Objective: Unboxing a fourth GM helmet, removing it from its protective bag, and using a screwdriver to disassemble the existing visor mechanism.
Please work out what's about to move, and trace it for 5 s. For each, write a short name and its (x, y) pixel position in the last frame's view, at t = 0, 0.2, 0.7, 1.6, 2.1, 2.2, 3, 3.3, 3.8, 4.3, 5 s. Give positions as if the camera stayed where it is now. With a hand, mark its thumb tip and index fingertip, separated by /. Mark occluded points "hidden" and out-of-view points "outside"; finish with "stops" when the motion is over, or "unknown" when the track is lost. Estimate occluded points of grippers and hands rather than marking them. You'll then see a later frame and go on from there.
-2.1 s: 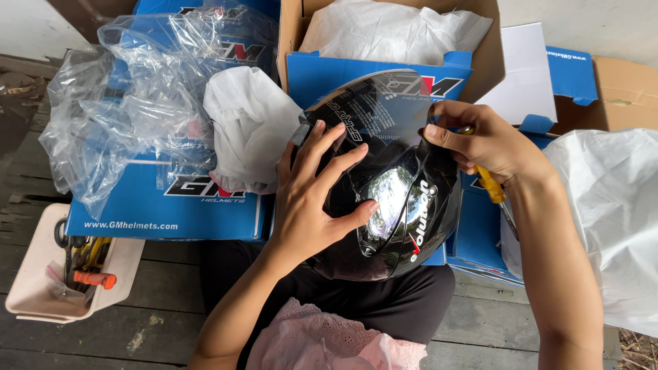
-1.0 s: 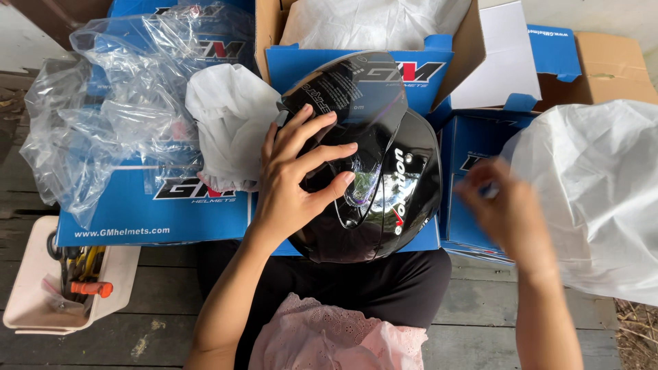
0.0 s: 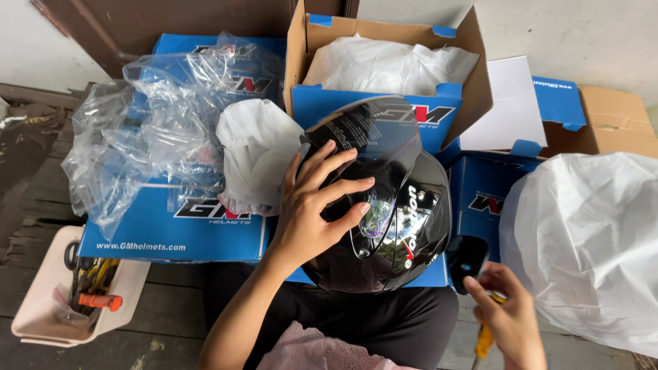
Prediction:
yellow-handled screwdriver: (485, 337) (484, 336) (421, 291) (443, 227) (453, 198) hidden hidden hidden hidden hidden hidden
black visor side cover plate: (466, 262) (462, 250) (376, 209) (369, 219) (370, 223) (370, 219) (371, 215) (368, 217) (366, 214) (365, 218) (365, 223)
left hand: (365, 202)/(371, 184) (361, 197)/(371, 183) (370, 222)/(373, 170) (369, 257)/(379, 184) (366, 261)/(382, 190) (367, 259)/(381, 187) (371, 253)/(380, 181) (367, 255)/(377, 183) (370, 253)/(376, 182) (374, 250)/(376, 185) (376, 258)/(376, 191)
right hand: (466, 280)/(476, 275) (457, 282)/(476, 282) (381, 242)/(406, 190) (426, 179)/(431, 164) (410, 130)/(414, 147) (408, 125)/(416, 148) (412, 117)/(429, 147) (409, 120)/(418, 143) (408, 117)/(420, 140) (408, 123)/(417, 142) (400, 128)/(416, 145)

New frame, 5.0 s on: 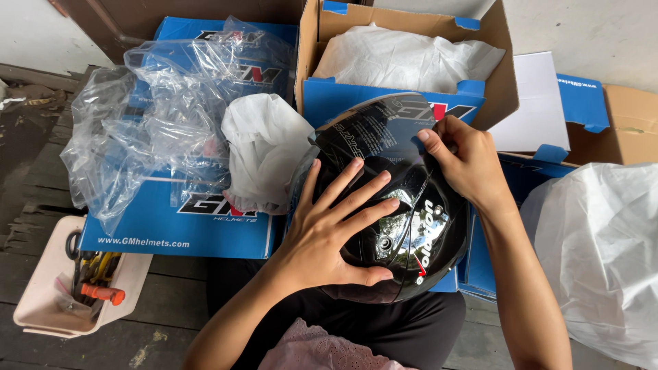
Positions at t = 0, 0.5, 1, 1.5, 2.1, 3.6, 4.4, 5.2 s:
yellow-handled screwdriver: hidden hidden hidden hidden hidden hidden (497, 239) (492, 173)
black visor side cover plate: (385, 237) (392, 235) (395, 233) (393, 231) (386, 227) (389, 222) (397, 221) (407, 204)
small silver screw: hidden hidden hidden hidden (387, 253) (392, 243) (415, 231) (415, 231)
tinted helmet visor: (380, 132) (394, 138) (390, 141) (384, 139) (383, 142) (383, 137) (380, 140) (377, 131)
left hand: (395, 274)/(398, 203) (400, 269)/(405, 200) (403, 267)/(408, 198) (402, 270)/(407, 199) (402, 259)/(408, 191) (404, 256)/(409, 187) (410, 254)/(410, 186) (425, 233)/(414, 168)
right hand: (422, 132)/(437, 150) (497, 174)/(516, 170) (426, 272)/(456, 277) (479, 261)/(481, 247) (396, 235)/(397, 228) (401, 231)/(399, 226) outside/(640, 244) (519, 165)/(537, 123)

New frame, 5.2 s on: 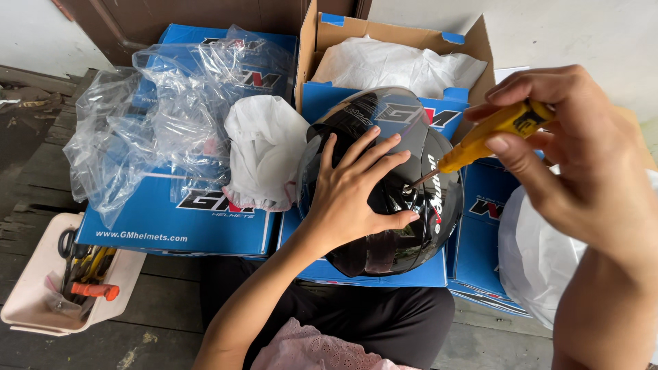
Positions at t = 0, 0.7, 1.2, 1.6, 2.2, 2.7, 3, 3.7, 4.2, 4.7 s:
yellow-handled screwdriver: (473, 148) (489, 169) (483, 159) (495, 157) (489, 161) (487, 178) (492, 165) (492, 175) (488, 161) (488, 167)
right hand: (495, 140)/(508, 104) (484, 142)/(539, 142) (485, 159)/(507, 132) (520, 169)/(523, 120) (493, 156)/(524, 125) (482, 149)/(540, 145) (528, 176)/(523, 132) (526, 190)/(522, 138) (476, 142)/(534, 120) (479, 156)/(549, 132)

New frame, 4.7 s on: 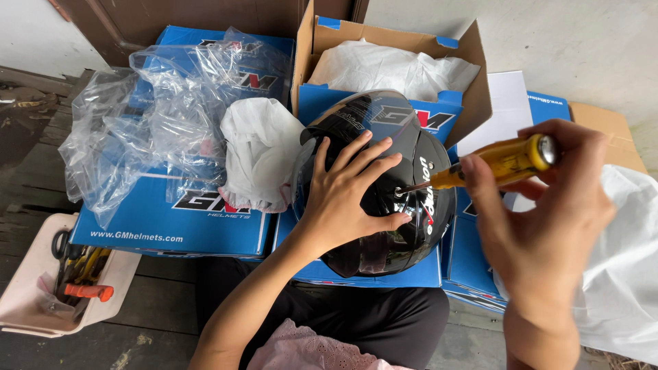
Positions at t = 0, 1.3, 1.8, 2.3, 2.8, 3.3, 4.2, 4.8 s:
yellow-handled screwdriver: (476, 169) (471, 173) (490, 169) (484, 160) (479, 167) (480, 166) (472, 161) (473, 162)
tinted helmet visor: (367, 124) (370, 122) (378, 116) (382, 118) (376, 118) (378, 119) (373, 119) (372, 118)
right hand: (467, 158)/(533, 136) (495, 178)/(509, 134) (513, 180)/(511, 121) (472, 150)/(521, 118) (478, 159)/(539, 130) (463, 166)/(518, 136) (474, 163)/(501, 119) (468, 147)/(528, 126)

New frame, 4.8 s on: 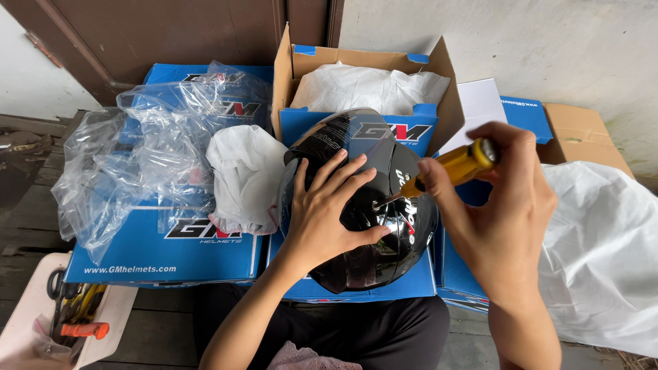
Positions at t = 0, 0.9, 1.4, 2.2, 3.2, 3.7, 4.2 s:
yellow-handled screwdriver: (432, 176) (418, 175) (420, 171) (420, 195) (429, 183) (418, 180) (414, 178)
right hand: (425, 163)/(476, 140) (438, 183)/(437, 122) (427, 171)/(445, 134) (435, 215)/(424, 166) (399, 163)/(460, 156) (438, 176)/(444, 142) (438, 191)/(431, 127)

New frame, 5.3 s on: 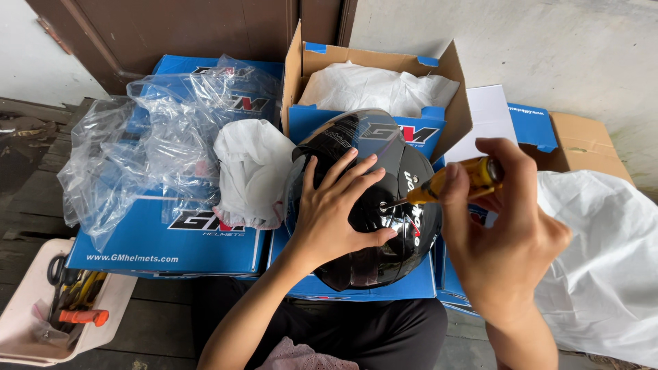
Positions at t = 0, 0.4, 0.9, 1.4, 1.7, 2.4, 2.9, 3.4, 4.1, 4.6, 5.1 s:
glossy black helmet: (364, 208) (366, 208) (366, 208) (365, 210) (367, 212) (362, 209) (372, 210) (389, 216) (357, 218) (364, 230) (356, 227)
yellow-handled screwdriver: (437, 187) (431, 193) (435, 195) (440, 196) (510, 202) (445, 242) (463, 269) (453, 293) (383, 328) (436, 316) (429, 311)
black visor side cover plate: (377, 205) (380, 207) (381, 205) (381, 208) (383, 215) (397, 226) (397, 226) hidden hidden hidden hidden
tinted helmet visor: (354, 140) (355, 141) (357, 140) (356, 142) (360, 146) (366, 148) (366, 148) (366, 148) (366, 148) (366, 148) (378, 171)
left hand: (397, 231)/(384, 173) (397, 232)/(384, 174) (397, 233)/(385, 175) (398, 235)/(387, 175) (401, 242)/(390, 181) (270, 178)/(279, 169) (293, 213)/(292, 186) (315, 229)/(310, 190) (413, 244)/(385, 179) (425, 263)/(416, 207) (364, 147)/(331, 158)
right hand: (457, 162)/(481, 145) (448, 211)/(443, 160) (433, 208)/(450, 156) (440, 186)/(475, 164) (536, 184)/(573, 164) (404, 243)/(439, 198) (444, 250)/(452, 219) (455, 274)/(445, 246) (389, 284)/(375, 288) (448, 268)/(429, 271) (428, 268)/(417, 248)

